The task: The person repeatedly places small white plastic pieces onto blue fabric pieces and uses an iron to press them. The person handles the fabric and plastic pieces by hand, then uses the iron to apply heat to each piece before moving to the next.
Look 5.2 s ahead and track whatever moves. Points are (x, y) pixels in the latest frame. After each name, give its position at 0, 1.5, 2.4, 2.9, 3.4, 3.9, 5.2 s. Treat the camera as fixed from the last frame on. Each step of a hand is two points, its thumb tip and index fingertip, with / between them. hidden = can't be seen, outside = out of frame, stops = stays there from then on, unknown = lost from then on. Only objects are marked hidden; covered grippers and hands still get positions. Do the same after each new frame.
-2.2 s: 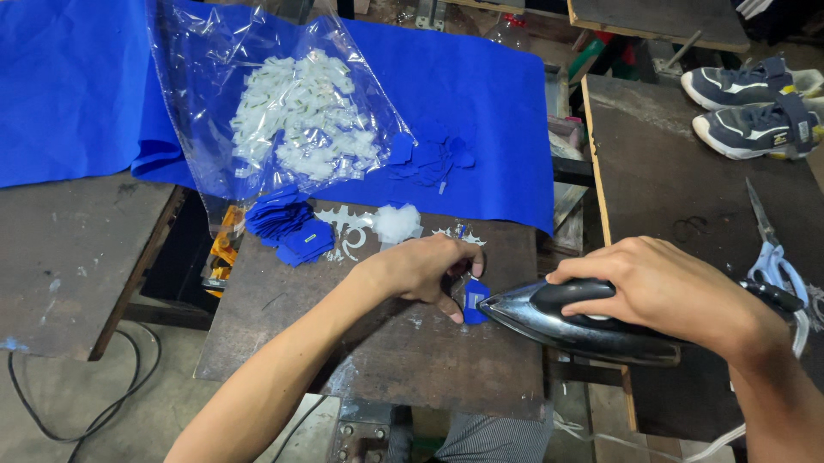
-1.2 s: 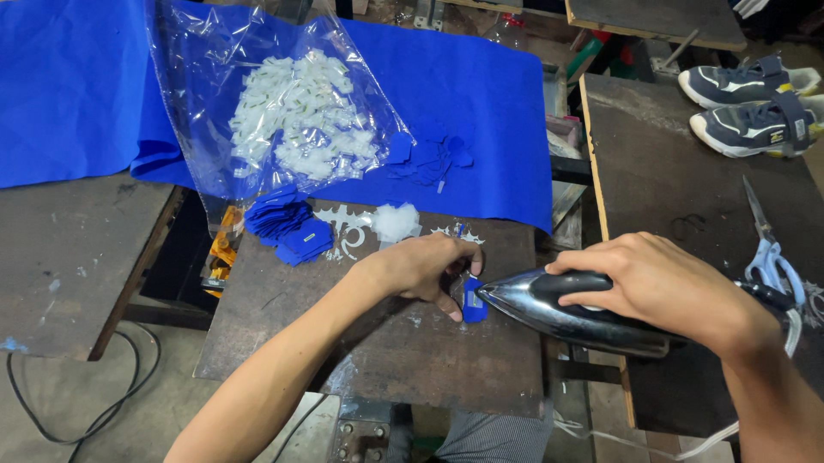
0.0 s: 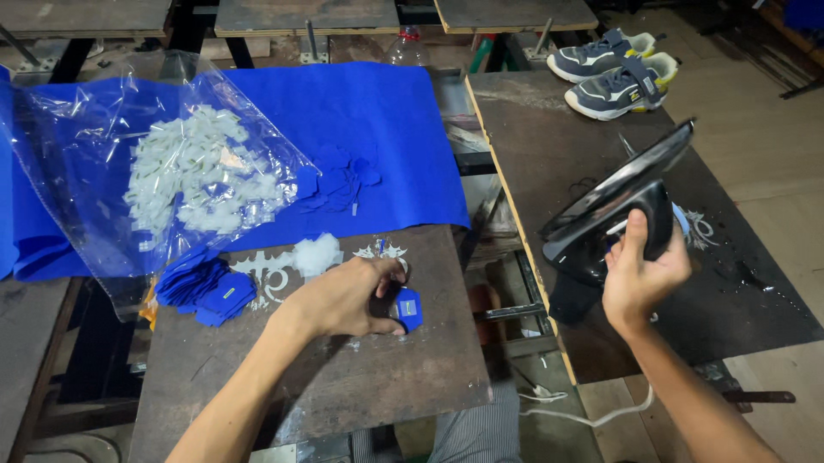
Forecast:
black and chrome clothes iron: (615, 219) (552, 234) stops
small blue fabric piece: (408, 309) (406, 311) (403, 308) (405, 266) (406, 278) stops
small translucent plastic transfer label: (408, 307) (408, 307) (407, 306) (410, 267) (411, 282) (406, 280) (399, 278)
left hand: (400, 338)/(398, 285) (393, 332)/(392, 294) (388, 324)/(392, 288) (399, 272)/(397, 229) (400, 272)/(405, 244) (401, 268)/(403, 248) (393, 268)/(400, 264)
right hand: (637, 213)/(635, 220) (406, 286)/(401, 290) (410, 289)/(404, 279) (423, 258)/(423, 240) (420, 270)/(416, 263) (421, 270)/(413, 271) (421, 268)/(411, 270)

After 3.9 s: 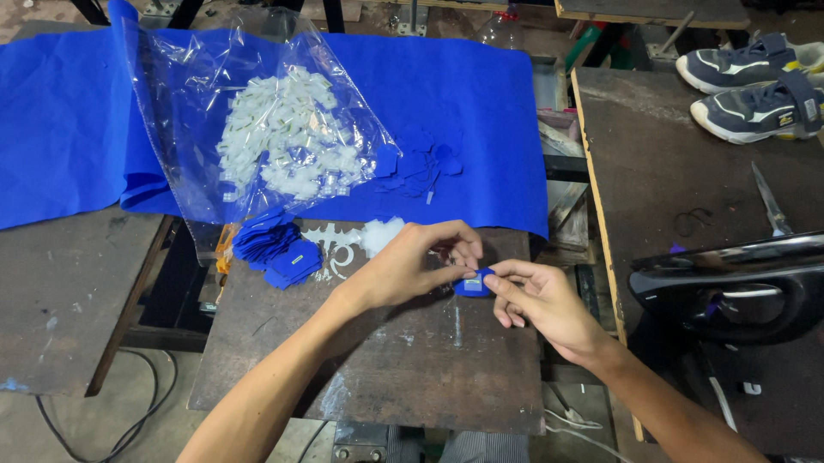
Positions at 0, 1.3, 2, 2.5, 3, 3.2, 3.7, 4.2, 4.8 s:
small blue fabric piece: (474, 284) (477, 282) (479, 276) (477, 278) (476, 280) (479, 287) (284, 242) (263, 276) (268, 277)
small translucent plastic transfer label: (472, 284) (469, 283) (393, 230) hidden hidden hidden hidden hidden hidden
left hand: (477, 276)/(484, 255) (470, 275)/(478, 272) (392, 232)/(401, 227) (475, 284)/(477, 274) (472, 278)/(477, 277) (473, 281)/(476, 274) (337, 241)/(336, 236) (288, 260)/(292, 249) (361, 223)/(349, 217)

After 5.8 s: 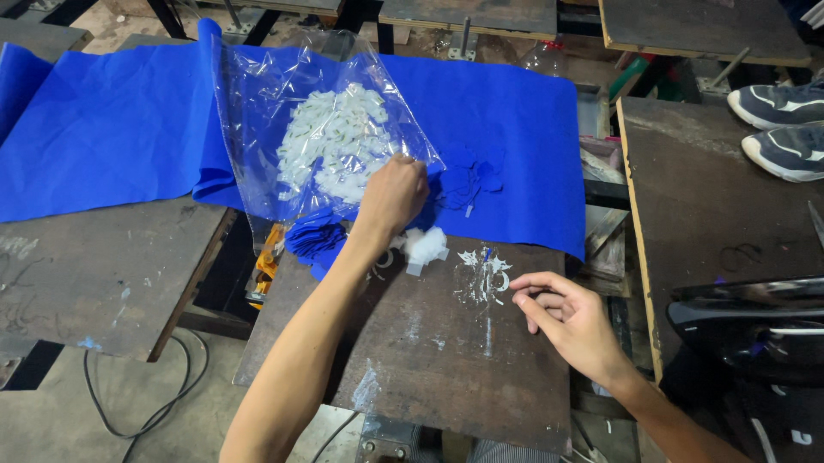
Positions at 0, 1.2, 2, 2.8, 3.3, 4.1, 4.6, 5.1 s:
small blue fabric piece: (433, 172) (495, 307) (485, 330) stops
small translucent plastic transfer label: hidden hidden hidden hidden hidden (405, 200) (515, 296) (526, 282)
left hand: (416, 180)/(418, 186) (498, 305)/(506, 280) (478, 264)/(480, 262) (371, 194)/(367, 193) (356, 179)/(353, 191) (407, 209)/(407, 195) (504, 301)/(515, 283) (518, 284)/(530, 267)
right hand: (518, 301)/(510, 290) (512, 316)/(514, 297) (500, 320)/(495, 311) (502, 319)/(498, 313) (503, 318)/(500, 314) (511, 309)/(505, 301) (525, 298)/(525, 268) (532, 288)/(539, 264)

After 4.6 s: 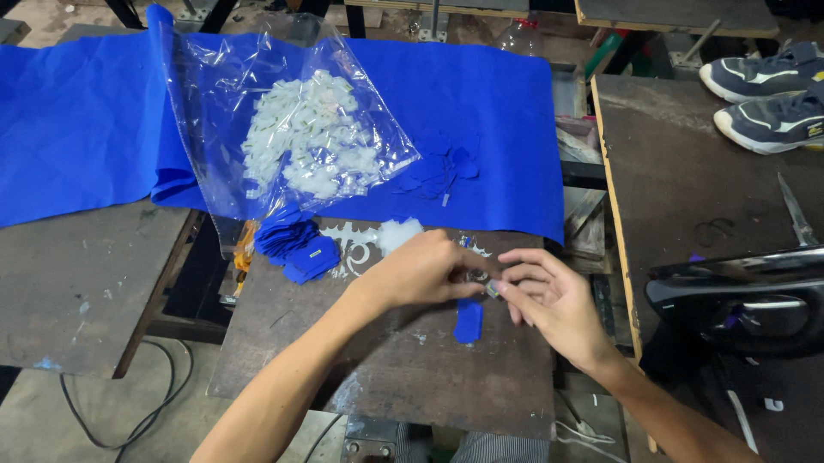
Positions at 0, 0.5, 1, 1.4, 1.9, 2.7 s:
small translucent plastic transfer label: (493, 287) (504, 272) (496, 274) (496, 278) (502, 277) (476, 306)
left hand: (482, 293)/(493, 273) (495, 274)/(507, 257) (486, 271)/(497, 262) (476, 270)/(487, 264) (475, 355)/(484, 292) (471, 334)/(469, 292)
right hand: (503, 288)/(503, 257) (510, 278)/(516, 252) (493, 288)/(498, 274) (495, 289)/(496, 282) (499, 286)/(503, 281) (484, 315)/(480, 309)

